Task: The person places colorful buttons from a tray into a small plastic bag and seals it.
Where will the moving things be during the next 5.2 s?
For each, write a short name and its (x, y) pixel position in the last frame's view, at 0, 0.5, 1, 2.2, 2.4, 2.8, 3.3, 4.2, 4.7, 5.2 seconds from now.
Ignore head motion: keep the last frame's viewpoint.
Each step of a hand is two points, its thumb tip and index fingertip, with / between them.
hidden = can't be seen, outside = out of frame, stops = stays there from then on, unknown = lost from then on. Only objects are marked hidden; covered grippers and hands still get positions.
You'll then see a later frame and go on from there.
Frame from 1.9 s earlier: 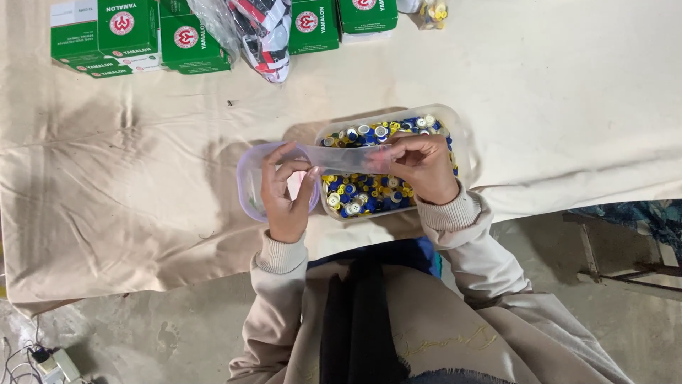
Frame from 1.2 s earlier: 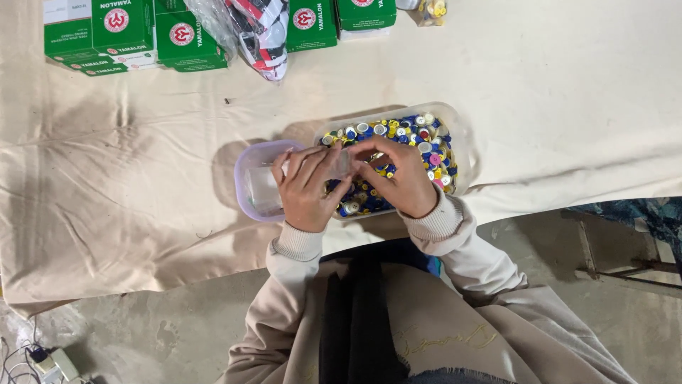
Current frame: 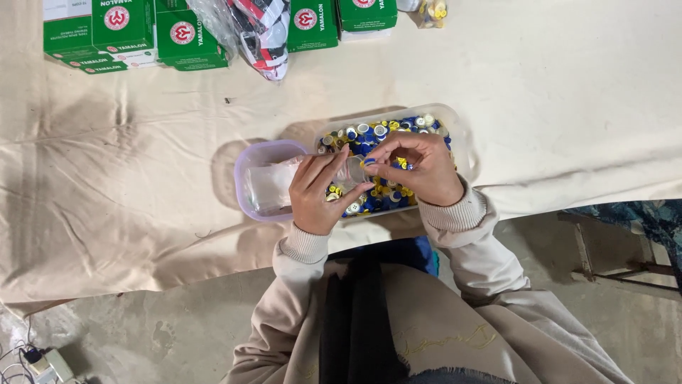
small clear plastic bag: (353, 171) (353, 172) (354, 172) (340, 165) (340, 167) (350, 167) (350, 167) (329, 160) (329, 162) (349, 168)
left hand: (368, 176)/(347, 147) (367, 175)/(348, 146) (367, 175)/(352, 151) (357, 174)/(332, 142) (359, 175)/(335, 144) (368, 175)/(344, 142) (368, 176)/(345, 146) (348, 170)/(319, 140) (350, 172)/(321, 142) (365, 175)/(343, 144)
right hand: (368, 171)/(368, 157) (368, 172)/(365, 156) (363, 160)/(363, 149) (361, 172)/(362, 168) (363, 159)/(366, 152) (361, 157)/(366, 149) (362, 156)/(366, 148) (361, 164)/(360, 161) (352, 169)/(352, 160) (360, 157)/(362, 142)

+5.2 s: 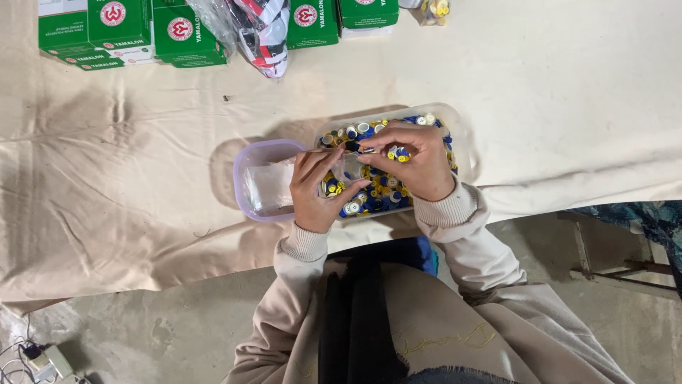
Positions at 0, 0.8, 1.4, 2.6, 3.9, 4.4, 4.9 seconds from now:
small clear plastic bag: (348, 169) (345, 169) (342, 169) (343, 170) (327, 163) (331, 167) (346, 170)
pinch of yellow and blue buttons: (365, 150) (357, 162) (355, 164) hidden hidden hidden hidden
white button: hidden hidden hidden hidden hidden (352, 155) (367, 161)
left hand: (365, 176)/(343, 144) (364, 173)/(343, 145) (363, 172)/(343, 145) (358, 172)/(339, 146) (346, 170)/(318, 141) (351, 176)/(323, 146) (363, 177)/(342, 148)
right hand: (359, 158)/(361, 143) (357, 161)/(353, 154) (347, 166)/(346, 157) (353, 171)/(344, 156) (341, 167)/(342, 164) (355, 155)/(357, 148) (363, 162)/(362, 154)

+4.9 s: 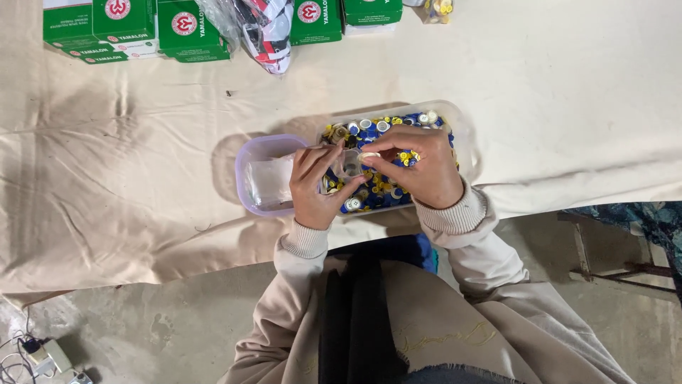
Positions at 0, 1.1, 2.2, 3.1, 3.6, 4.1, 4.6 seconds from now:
small clear plastic bag: (347, 165) (342, 164) (335, 162) (344, 164) (342, 163) (343, 163) (334, 161)
pinch of cream and green buttons: hidden hidden (365, 136) (354, 149) (352, 151) (353, 146) (331, 166)
left hand: (364, 173)/(344, 144) (361, 171)/(338, 144) (355, 169)/(327, 138) (360, 169)/(338, 138) (357, 168)/(335, 139) (359, 168)/(336, 143) (352, 167)/(325, 138)
right hand: (365, 157)/(363, 149) (357, 147)/(356, 122) (361, 141)/(361, 133) (349, 149)/(349, 141) (346, 152)/(347, 145) (353, 147)/(341, 141) (349, 147)/(345, 146)

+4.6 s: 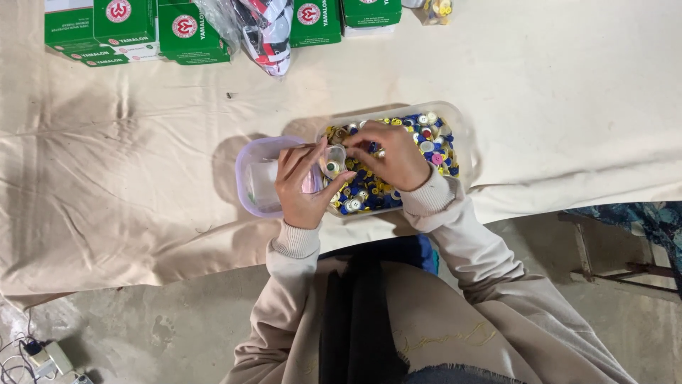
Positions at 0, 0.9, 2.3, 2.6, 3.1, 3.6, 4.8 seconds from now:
left hand: (352, 169)/(325, 140) (350, 168)/(323, 138) (354, 169)/(340, 142) (357, 169)/(337, 141) (345, 167)/(316, 141) (348, 168)/(319, 139) (363, 173)/(342, 141)
right hand: (349, 149)/(345, 147) (347, 158)/(347, 156) (345, 159)/(343, 156) (342, 157)/(345, 156) (346, 163)/(342, 157) (339, 168)/(342, 170) (346, 158)/(342, 150)

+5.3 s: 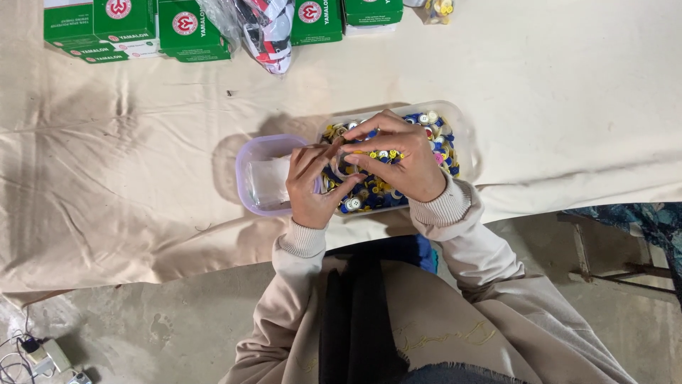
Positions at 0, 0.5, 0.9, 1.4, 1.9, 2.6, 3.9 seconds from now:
small clear plastic bag: (343, 165) (342, 163) (321, 156) (326, 159) (340, 164) (334, 162) (347, 167)
blue button: hidden hidden hidden hidden (366, 149) (338, 164) hidden
left hand: (362, 170)/(339, 139) (359, 170)/(334, 141) (341, 165)/(311, 136) (345, 168)/(316, 139) (358, 174)/(331, 142) (354, 170)/(326, 140) (364, 173)/(340, 143)
right hand: (348, 152)/(341, 149) (353, 143)/(346, 131) (339, 174)/(333, 165) (338, 167)/(340, 171) (363, 159)/(362, 142) (351, 146)/(348, 138) (360, 162)/(356, 150)

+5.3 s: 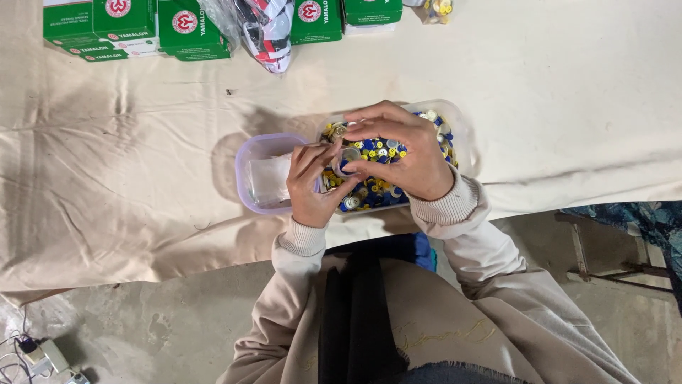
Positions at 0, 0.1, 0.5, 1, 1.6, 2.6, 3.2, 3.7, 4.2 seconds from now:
small clear plastic bag: (347, 162) (344, 163) (332, 158) (336, 160) (348, 164) (333, 158) (335, 161) (343, 163) (336, 159)
left hand: (360, 170)/(339, 139) (362, 171)/(339, 139) (350, 165)/(324, 137) (354, 168)/(327, 139) (365, 171)/(343, 141) (353, 168)/(325, 138) (354, 170)/(326, 140) (360, 169)/(335, 138) (360, 161)/(332, 130)
right hand: (343, 165)/(345, 138) (350, 150)/(357, 112) (353, 154)/(351, 149) (349, 158)/(349, 155) (358, 154)/(357, 146) (351, 156)/(349, 154) (357, 146)/(358, 147) (355, 154)/(355, 149) (360, 177)/(341, 134)

